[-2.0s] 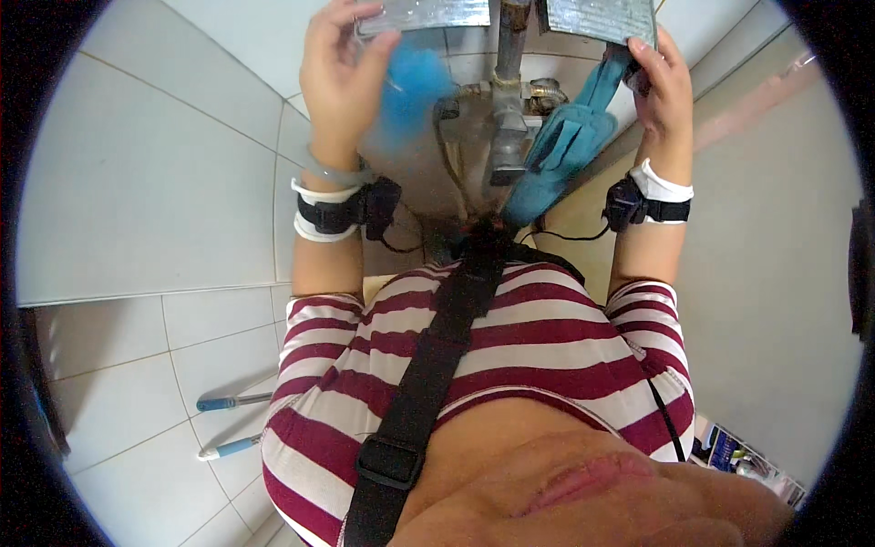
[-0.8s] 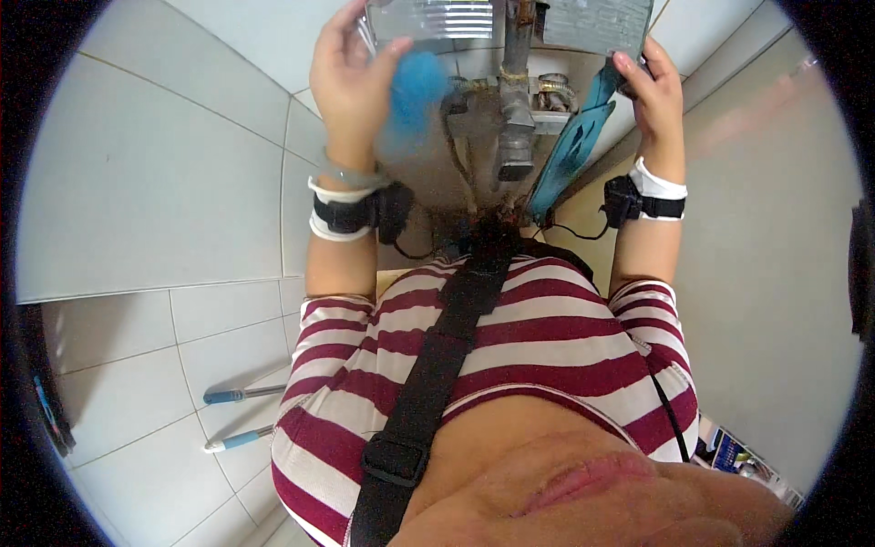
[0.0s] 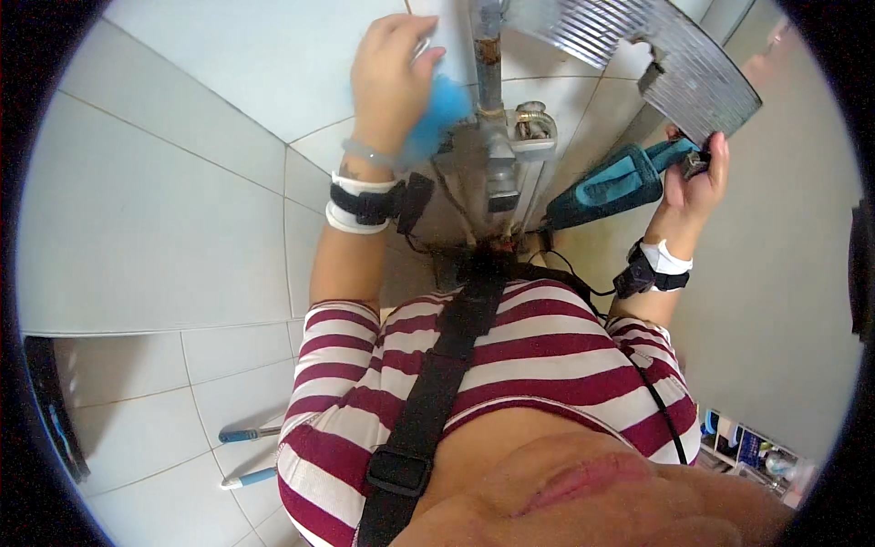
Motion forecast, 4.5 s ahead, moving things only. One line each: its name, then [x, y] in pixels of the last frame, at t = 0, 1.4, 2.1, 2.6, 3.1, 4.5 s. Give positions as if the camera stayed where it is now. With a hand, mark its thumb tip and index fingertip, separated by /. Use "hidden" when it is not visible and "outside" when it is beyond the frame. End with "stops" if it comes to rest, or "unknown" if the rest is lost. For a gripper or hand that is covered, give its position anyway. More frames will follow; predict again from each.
clear ribbed plastic shower shelf: [640, 41] [546, 172] [581, 210] [598, 205] [613, 214] [617, 193]
square chrome shelf clamp: [696, 163] [693, 215] [670, 275] [690, 268] [682, 267] [651, 238]
teal bath scrub mitt: [608, 189] [606, 241] [629, 230] [649, 224] [651, 221] [628, 204]
left hand: [434, 43]/[433, 17] [525, 164]/[522, 171] [563, 215]/[571, 200] [581, 221]/[578, 194] [608, 236]/[587, 208] [607, 245]/[556, 203]
right hand: [719, 136]/[708, 112] [684, 186]/[700, 167] [619, 307]/[709, 253] [654, 293]/[734, 250] [635, 303]/[725, 261] [675, 262]/[720, 190]

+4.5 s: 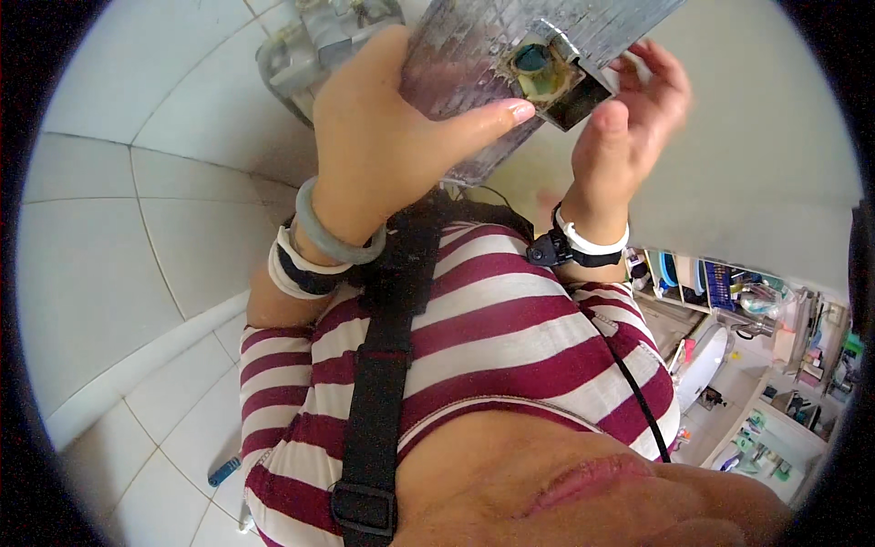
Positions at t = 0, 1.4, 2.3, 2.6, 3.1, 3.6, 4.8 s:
clear ribbed plastic shower shelf: [513, 48] [466, 45] [441, 41] [431, 35] [428, 34] [434, 45] [417, 38]
square chrome shelf clamp: [571, 93] [497, 67] [493, 43] [486, 36] [485, 38] [487, 48] [529, 21]
teal bath scrub mitt: [530, 59] hidden hidden hidden hidden [471, 138] [456, 88]
left hand: [515, 112]/[434, 78] [461, 75]/[428, 53] [450, 84]/[439, 36] [437, 74]/[427, 41] [436, 72]/[429, 35] [434, 80]/[425, 47] [386, 83]/[388, 35]
right hand: [616, 115]/[649, 35] [498, 38]/[487, 24] [514, 28]/[479, 21] [466, 37]/[461, 12] [448, 65]/[455, 5] [435, 63]/[468, 0] [502, 18]/outside

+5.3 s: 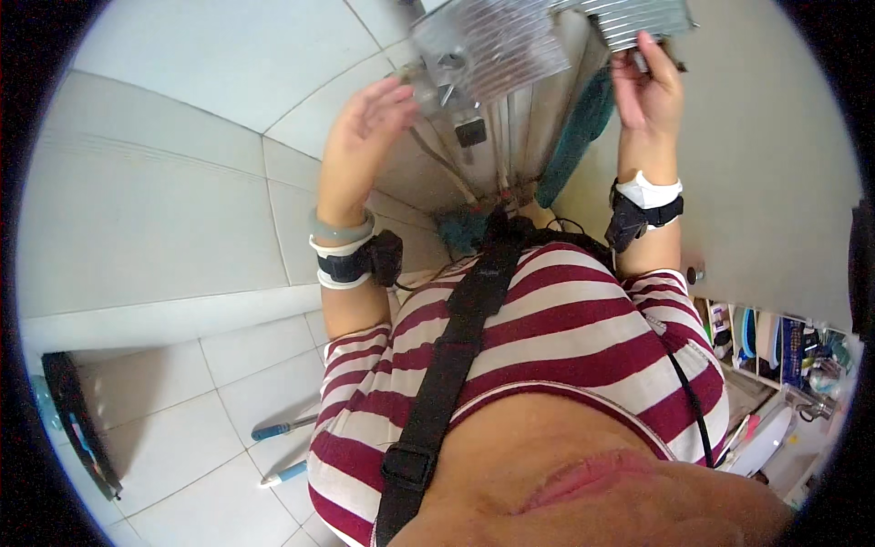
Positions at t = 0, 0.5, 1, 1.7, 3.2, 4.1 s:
clear ribbed plastic shower shelf: [550, 27] outside outside outside outside outside
square chrome shelf clamp: [648, 59] outside outside [493, 20] outside outside
teal bath scrub mitt: [580, 130] [633, 62] [544, 30] [526, 59] [469, 44] [469, 44]
left hand: [401, 106]/[398, 78] [392, 34]/[381, 18] [350, 26]/[299, 20] [325, 36]/outside outside [358, 5]/outside
right hand: [648, 41]/[650, 23] outside outside outside/[465, 10] outside outside

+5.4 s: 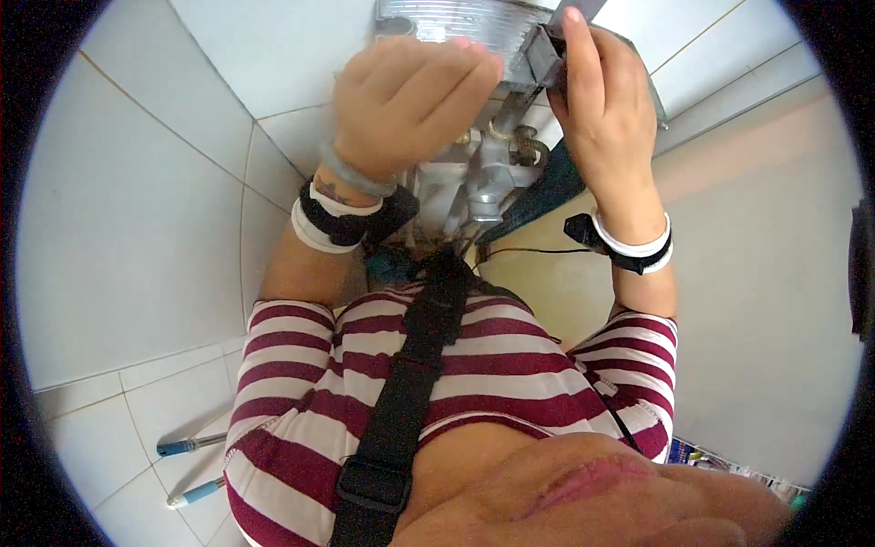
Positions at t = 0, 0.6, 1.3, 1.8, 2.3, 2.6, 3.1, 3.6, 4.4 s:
clear ribbed plastic shower shelf: [513, 41] [511, 59] [508, 79] [429, 126] [352, 66] [338, 48] [337, 35] [356, 53] [370, 62]
square chrome shelf clamp: [550, 60] [572, 74] [589, 82] [518, 112] [384, 60] [365, 56] [351, 42] [360, 76] [362, 75]
left hand: [461, 74]/[495, 59] [481, 119]/[473, 113] [609, 135]/[597, 61] [536, 212]/[538, 134] [376, 80]/[410, 50] [358, 104]/[365, 45] [318, 24]/[342, 30] [342, 46]/[345, 63] [326, 157]/[311, 136]
right hand: [575, 67]/[575, 17] [585, 96]/[583, 18] [574, 108]/[626, 33] [496, 116]/[527, 31] [418, 78]/[389, 18] [399, 49]/[377, 4] [389, 32]/outside [403, 73]/[402, 52] [473, 108]/[502, 75]

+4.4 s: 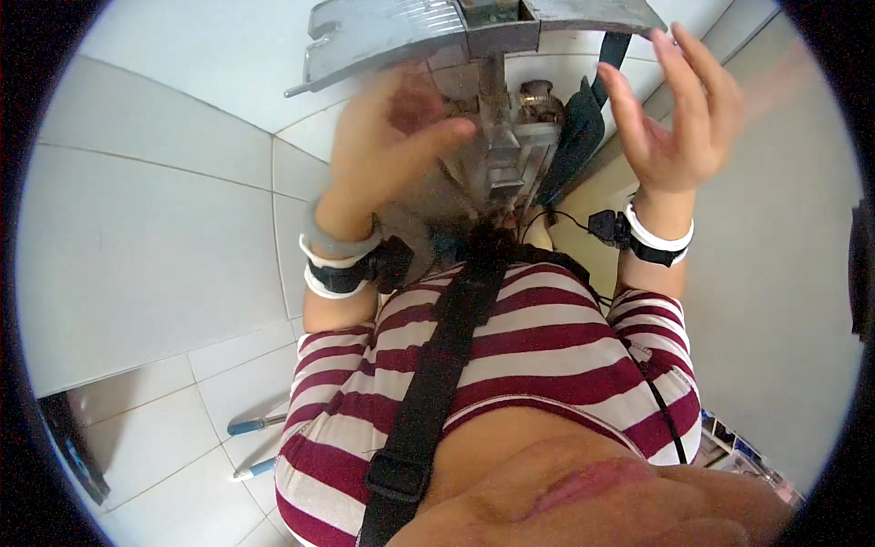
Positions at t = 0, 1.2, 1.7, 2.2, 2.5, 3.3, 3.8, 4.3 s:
clear ribbed plastic shower shelf: [485, 21] [494, 4] [481, 7] [470, 10] stops
left hand: [467, 119]/[437, 103] [499, 53]/[487, 2] [500, 73]/outside [354, 201]/[347, 176] [345, 218]/[345, 192] [334, 249]/[333, 226] [343, 243]/[349, 221] [452, 115]/[460, 93]
right hand: [611, 54]/[646, 26] [520, 47]/outside [558, 45]/outside [643, 137]/[670, 115] [566, 119]/[580, 88] [592, 96]/[582, 84] [634, 141]/[538, 124] [786, 237]/[719, 152]

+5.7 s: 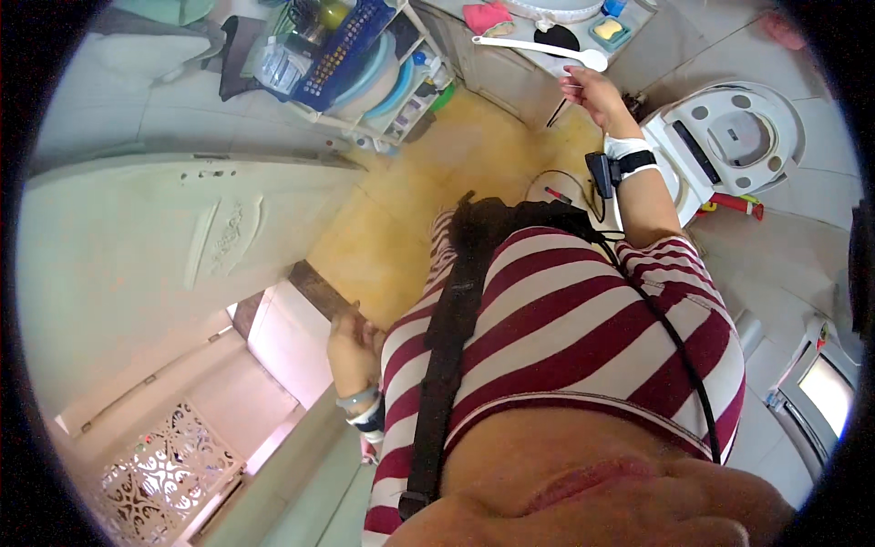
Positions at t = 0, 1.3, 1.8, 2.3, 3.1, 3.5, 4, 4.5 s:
pink and green cleaning cloth: [487, 18] [515, 51] [519, 56] outside outside stops
small whitish scrap: [544, 25] [544, 25] [589, 35] outside hidden hidden hidden hidden
left hand: [369, 323]/[358, 302] [512, 121]/[518, 107] [509, 115]/[507, 108] [506, 19]/[513, 6] outside outside [552, 6]/[558, 18] outside/[542, 6]
right hand: [571, 66]/[561, 68] [550, 110]/[556, 112] [554, 127]/[554, 121] [566, 89]/[573, 91] [552, 1]/[541, 3] outside [553, 5]/[546, 9] [532, 45]/[535, 50]

